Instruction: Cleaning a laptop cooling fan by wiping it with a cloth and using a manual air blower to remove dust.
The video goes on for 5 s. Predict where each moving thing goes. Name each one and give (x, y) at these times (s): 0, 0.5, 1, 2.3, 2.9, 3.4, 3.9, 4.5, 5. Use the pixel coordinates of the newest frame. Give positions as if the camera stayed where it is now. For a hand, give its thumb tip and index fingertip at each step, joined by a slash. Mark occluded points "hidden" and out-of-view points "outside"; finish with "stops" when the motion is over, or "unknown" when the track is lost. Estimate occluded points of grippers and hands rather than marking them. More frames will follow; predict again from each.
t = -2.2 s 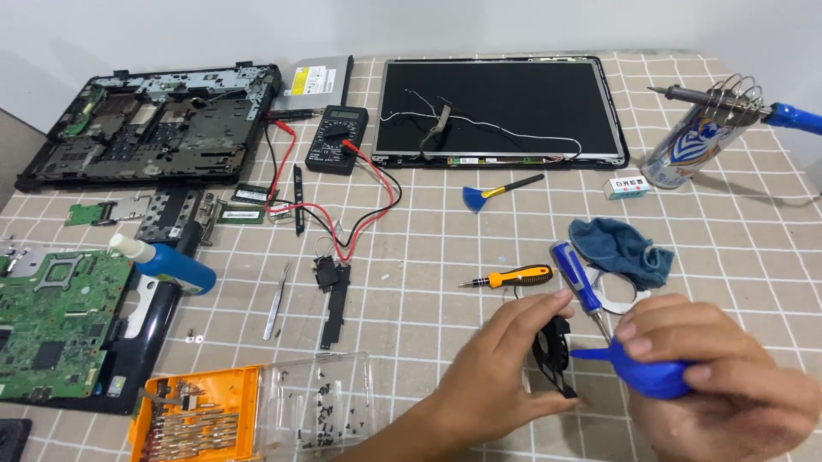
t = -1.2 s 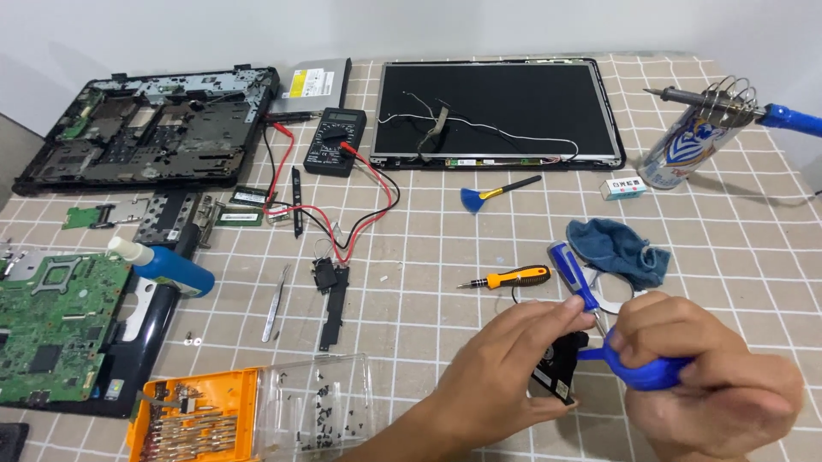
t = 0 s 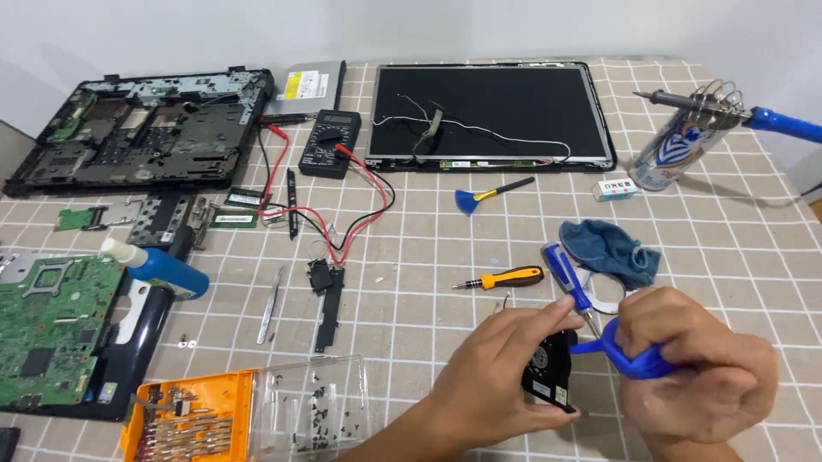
black laptop cooling fan: (548, 368) (552, 372) (553, 375) (554, 377) (555, 376) (552, 374) (498, 322) (519, 342) (509, 329)
blue rubber air blower: (640, 349) (640, 352) (639, 360) (639, 350) (642, 355) (635, 354) (655, 323) (629, 327) (593, 323)
left hand: (580, 421)/(566, 302) (582, 421)/(577, 311) (584, 426)/(579, 316) (594, 437)/(582, 324) (596, 432)/(583, 324) (588, 429)/(579, 320) (461, 290)/(502, 260) (493, 300)/(542, 288) (538, 334)/(527, 286)
right hand: (742, 382)/(674, 370) (740, 382)/(671, 377) (751, 367)/(687, 378) (735, 338)/(673, 349) (724, 335)/(660, 348) (722, 346)/(658, 350) (755, 280)/(716, 282) (742, 311)/(679, 305) (624, 347)/(591, 311)

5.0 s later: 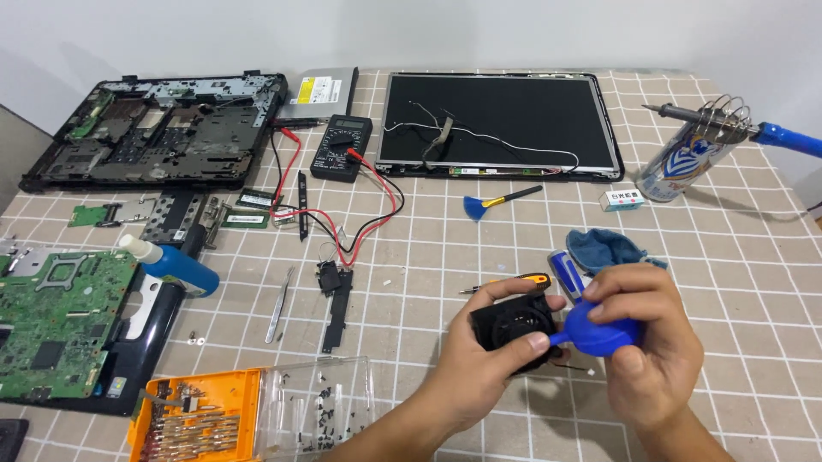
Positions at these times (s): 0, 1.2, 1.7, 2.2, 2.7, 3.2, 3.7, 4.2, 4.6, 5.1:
black laptop cooling fan: (515, 332) (500, 326) (502, 328) (503, 328) (499, 324) stops
blue rubber air blower: (600, 327) (565, 299) (574, 314) (576, 316) (565, 305) (555, 300) (558, 303) stops
left hand: (545, 337)/(533, 290) (501, 306)/(496, 271) (506, 307)/(502, 274) (507, 303)/(505, 275) (499, 301)/(496, 271) (497, 298)/(492, 269) (498, 299)/(496, 272) (497, 297)/(496, 271) (494, 315)/(493, 270) (495, 337)/(493, 269)
right hand: (630, 351)/(597, 316) (550, 331)/(561, 264) (553, 325)/(583, 283) (550, 336)/(586, 286) (547, 337)/(569, 272) (552, 322)/(557, 265) (552, 324)/(563, 272) (555, 321)/(567, 276) (554, 325)/(571, 273) (555, 329)/(571, 279)

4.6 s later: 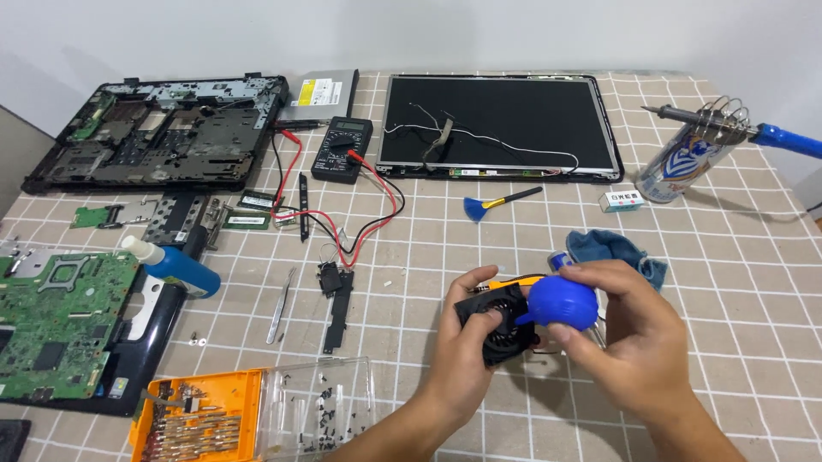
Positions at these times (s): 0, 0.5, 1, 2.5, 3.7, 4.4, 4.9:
left hand: (495, 315)/(493, 271) (495, 338)/(494, 269) (500, 337)/(496, 270) (501, 336)/(498, 274) (484, 333)/(498, 272) (479, 319)/(493, 272) (477, 315)/(492, 274)
right hand: (554, 326)/(571, 274) (556, 329)/(572, 279) (562, 319)/(578, 278) (560, 322)/(577, 280) (565, 318)/(580, 282) (552, 344)/(567, 284) (546, 334)/(562, 292)

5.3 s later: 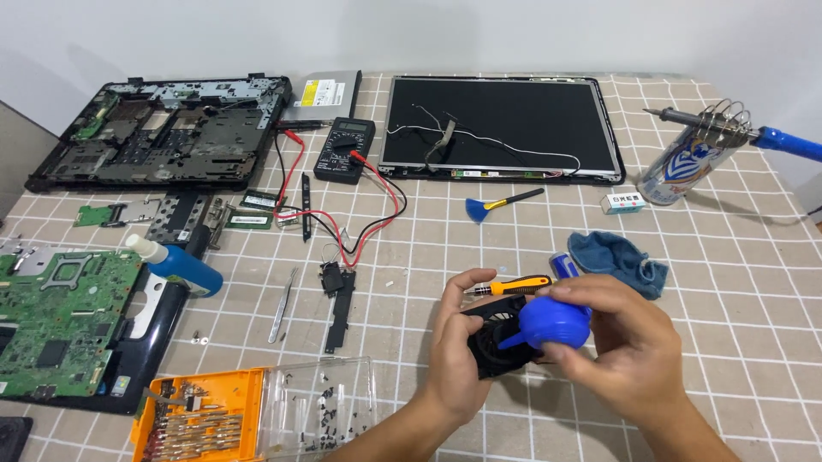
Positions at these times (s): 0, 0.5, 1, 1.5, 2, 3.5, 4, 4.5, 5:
black laptop cooling fan: (500, 335) (503, 336) (503, 337) (504, 337) (504, 334) (504, 334) (497, 325) (515, 342) (516, 335)
blue rubber air blower: (552, 323) (555, 327) (548, 334) (545, 322) (549, 324) (559, 321) (549, 316) (597, 300) (602, 315)
left hand: (478, 322)/(491, 274) (482, 319)/(494, 277) (482, 319)/(497, 279) (480, 320)/(498, 280) (481, 321)/(497, 278) (482, 320)/(497, 278) (480, 323)/(482, 272) (527, 354)/(503, 293) (544, 357)/(504, 287)
right hand: (545, 348)/(557, 295) (546, 345)/(559, 301) (536, 351)/(549, 304) (539, 355)/(551, 299) (543, 338)/(555, 299) (550, 345)/(566, 291) (542, 346)/(557, 287) (601, 323)/(616, 268) (595, 321)/(614, 282)

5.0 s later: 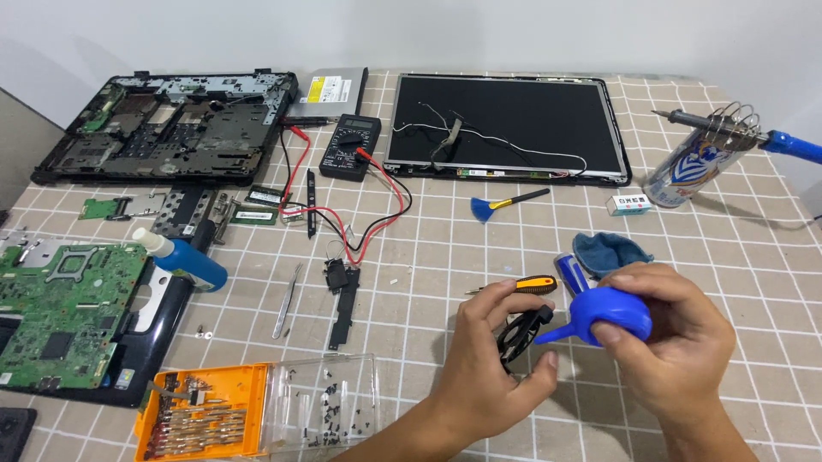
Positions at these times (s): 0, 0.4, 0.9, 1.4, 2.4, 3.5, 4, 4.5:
black laptop cooling fan: (521, 335) (521, 334) (521, 334) (502, 330) (471, 311) (492, 321) (484, 319) (484, 319)
blue rubber air blower: (608, 317) (606, 313) (612, 317) (613, 286) (546, 321) (549, 343) stops
left hand: (549, 358)/(511, 287) (551, 353)/(517, 285) (550, 355)/(519, 287) (503, 314)/(488, 270) (424, 279)/(451, 260) (443, 282)/(486, 269) (429, 278)/(472, 265) (429, 278)/(473, 265)
right hand: (600, 323)/(620, 284) (595, 320)/(618, 282) (602, 328)/(624, 282) (604, 291)/(614, 254) (539, 353)/(512, 294) (505, 370)/(485, 336) (523, 350)/(514, 324) (566, 344)/(566, 326)

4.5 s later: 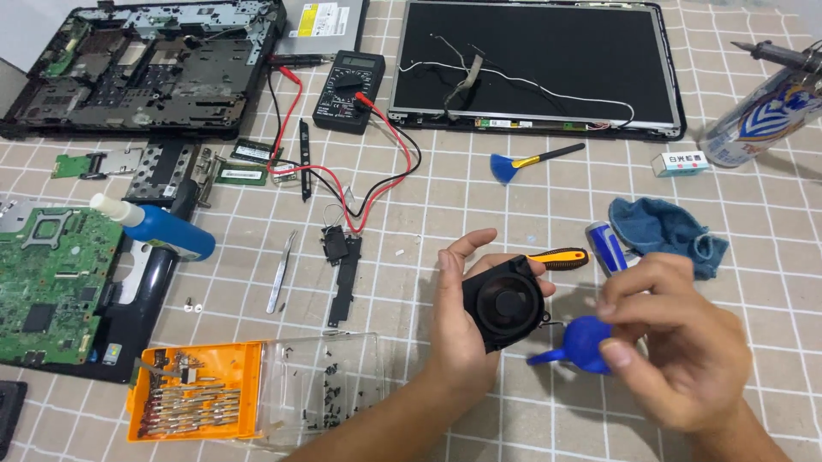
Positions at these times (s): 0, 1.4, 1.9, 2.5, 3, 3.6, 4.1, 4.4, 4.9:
left hand: (442, 254)/(495, 238) (451, 256)/(501, 239) (452, 256)/(499, 240) (453, 258)/(503, 241) (454, 255)/(505, 242) (457, 258)/(511, 244) stops
right hand: (609, 342)/(610, 319) (557, 351)/(537, 289) (577, 349)/(564, 302) (575, 356)/(550, 308) (590, 354)/(566, 333) (557, 354)/(545, 289) (564, 352)/(548, 304) stops

